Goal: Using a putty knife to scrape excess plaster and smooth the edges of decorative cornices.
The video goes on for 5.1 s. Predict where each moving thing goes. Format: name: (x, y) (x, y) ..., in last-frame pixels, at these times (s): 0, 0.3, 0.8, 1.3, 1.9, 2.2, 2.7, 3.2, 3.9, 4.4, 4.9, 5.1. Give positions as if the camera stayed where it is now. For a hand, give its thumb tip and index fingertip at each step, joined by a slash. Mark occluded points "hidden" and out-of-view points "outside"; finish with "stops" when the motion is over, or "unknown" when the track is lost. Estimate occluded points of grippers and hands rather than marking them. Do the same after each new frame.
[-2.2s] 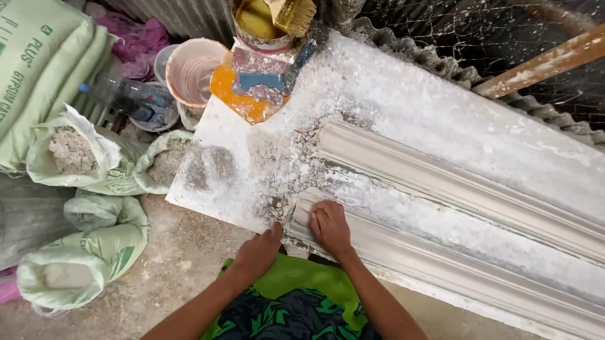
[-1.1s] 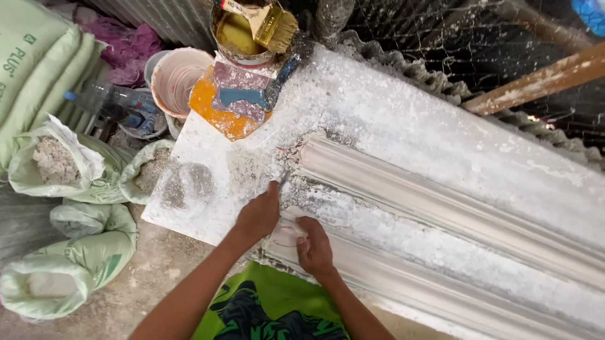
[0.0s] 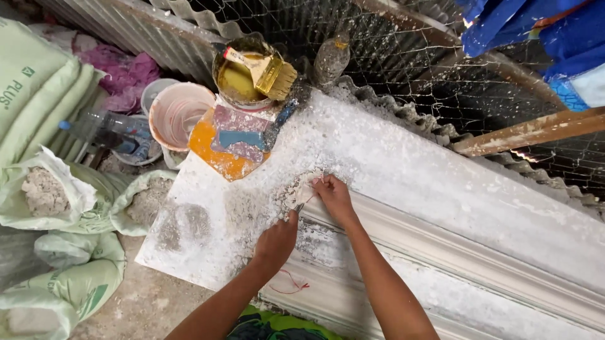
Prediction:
putty knife with purple handle: (297, 210) (301, 199) (303, 193) (299, 203) (306, 191) (304, 192) (304, 191) (284, 208) (280, 192) (272, 186) (310, 184) (311, 198)
red string loop: (313, 183) (317, 181) (321, 191) (322, 191) (320, 188) (322, 189) (325, 191) (332, 185) (331, 195) (338, 210) (318, 199) (318, 199)
left hand: (287, 232)/(290, 219) (294, 219)/(296, 212) (296, 212)/(297, 196) (287, 223)/(292, 205) (299, 208)/(301, 200) (291, 207)/(295, 191) (292, 206)/(296, 191) (295, 205)/(304, 194) (303, 188)/(306, 189) (298, 185)/(306, 185) (301, 197)/(304, 191) (319, 208)/(315, 204)
right hand: (313, 181)/(317, 189) (319, 180)/(325, 177) (319, 184)/(326, 185) (326, 185)/(328, 187) (321, 182)/(327, 192) (323, 186)/(326, 197) (331, 189)/(335, 204) (332, 185)/(333, 201) (327, 197)/(332, 204) (345, 212)/(345, 214) (357, 213)/(355, 218) (365, 252)/(360, 252)

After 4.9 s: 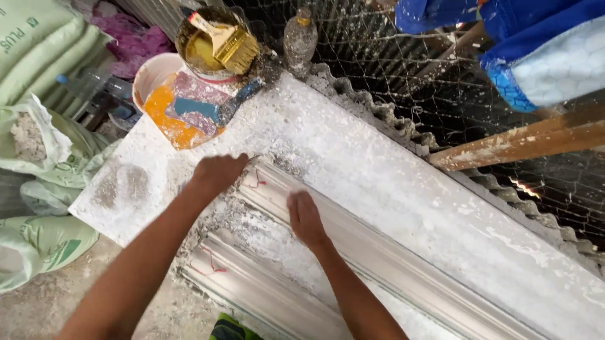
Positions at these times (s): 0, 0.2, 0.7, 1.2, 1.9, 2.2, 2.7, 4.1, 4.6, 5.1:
putty knife with purple handle: (246, 161) (231, 171) (305, 198) (296, 181) (304, 181) (304, 180) (280, 180) (520, 320) outside outside
left hand: (230, 171)/(239, 167) (236, 182)/(237, 179) (275, 209)/(288, 186) (276, 184)/(280, 181) (280, 187)/(286, 172) (289, 204)/(299, 205) (268, 171)/(288, 180) (509, 314)/(517, 317) outside outside
right hand: (289, 201)/(290, 206) (286, 243)/(283, 242) (315, 217)/(313, 200) (308, 190)/(298, 178) (315, 192)/(307, 179) (300, 247)/(307, 221) outside/(455, 337) outside outside outside

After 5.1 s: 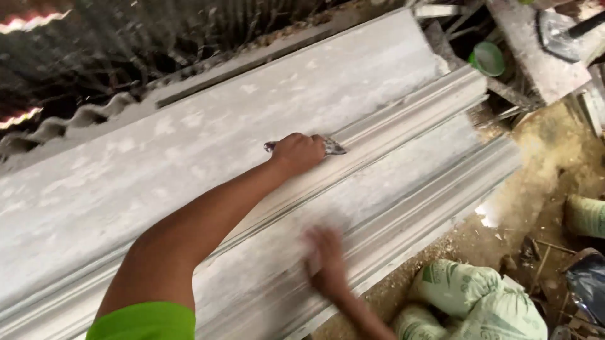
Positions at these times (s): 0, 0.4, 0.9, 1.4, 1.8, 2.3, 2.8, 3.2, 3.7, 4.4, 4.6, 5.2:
putty knife with purple handle: (321, 146) (337, 138) (434, 86) (446, 78) (511, 51) (529, 148) (516, 103) (523, 99) (534, 85) (535, 73) (524, 72) (515, 78)
left hand: (308, 149)/(311, 150) (321, 138)/(331, 134) (428, 88)/(426, 92) (438, 72)/(434, 76) (525, 52)/(501, 56) (510, 150)/(507, 168) (460, 90)/(456, 78) (467, 84)/(458, 74) (466, 82)/(457, 74) (460, 86)/(453, 75) stops
right hand: (307, 254)/(309, 234) (479, 144)/(482, 124) (484, 134)/(493, 107) (490, 129)/(492, 109) (494, 136)/(496, 119) (548, 171)/(533, 156) (528, 111)/(519, 107) (527, 104)/(518, 101) (549, 92)/(538, 89) (546, 78)/(532, 78) (529, 75)/(517, 77) (518, 81)/(507, 83)

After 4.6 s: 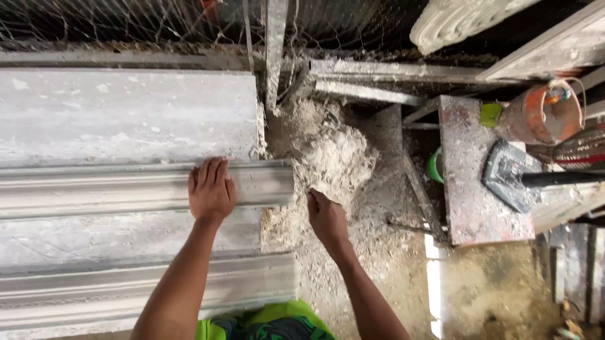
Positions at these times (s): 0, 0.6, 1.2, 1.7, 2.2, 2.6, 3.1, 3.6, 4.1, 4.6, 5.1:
putty knife with purple handle: (310, 192) (312, 194) outside outside (312, 318) (310, 307) (326, 314) (322, 314) (313, 305) (308, 288) (340, 292)
left hand: (228, 175)/(227, 161) (229, 174)/(227, 161) (225, 197)/(219, 173) (221, 271)/(214, 248) (221, 275)/(218, 254) (222, 270)/(217, 247) stops
right hand: (306, 198)/(307, 193) (307, 198)/(309, 195) outside outside (315, 335)/(315, 322) (310, 323)/(312, 314) (327, 334)/(327, 325) (328, 336)/(329, 322) (319, 326)/(319, 319) (311, 308)/(313, 302) (341, 317)/(345, 301)

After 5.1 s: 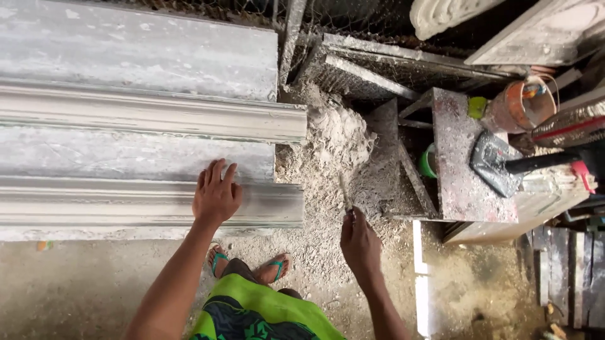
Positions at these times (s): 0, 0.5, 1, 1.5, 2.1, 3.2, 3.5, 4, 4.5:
putty knife with purple handle: (347, 201) (331, 201) (161, 238) (156, 144) (176, 118) (230, 127) (240, 126) (272, 127) (211, 140)
left hand: (236, 183)/(235, 166) (252, 206)/(254, 205) (148, 266)/(145, 276) (143, 163)/(147, 144) (156, 133)/(163, 135) (212, 140)/(221, 142) (220, 144)/(229, 143) (259, 147)/(263, 149) (212, 153)/(213, 127)
right hand: (347, 219)/(350, 212) (326, 229)/(333, 213) (253, 267)/(257, 248) (281, 197)/(290, 186) (282, 124)/(292, 116) (308, 112)/(299, 121) (310, 110)/(296, 117) (320, 125)/(304, 128) (333, 164)/(342, 159)

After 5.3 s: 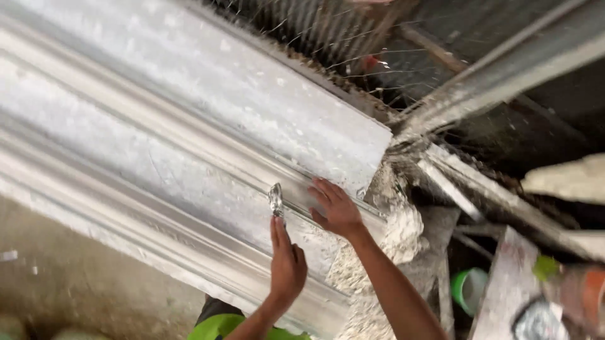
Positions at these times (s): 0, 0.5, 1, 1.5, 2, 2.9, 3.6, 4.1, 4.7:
putty knife with purple handle: (276, 206) (305, 213) (253, 186) (206, 160) (212, 162) (161, 133) outside outside outside
left hand: (295, 247)/(278, 219) (334, 238)/(311, 222) (279, 213)/(256, 193) (237, 188)/(212, 167) (244, 192)/(217, 171) (189, 169)/(167, 144) (1, 65)/outside outside outside
right hand: (309, 209)/(309, 188) (309, 214)/(311, 188) (309, 211)/(309, 191) (307, 211)/(305, 191) (307, 211)/(303, 188) (306, 209)/(305, 187) (58, 84)/(36, 58) (4, 48)/outside (32, 61)/(21, 33)

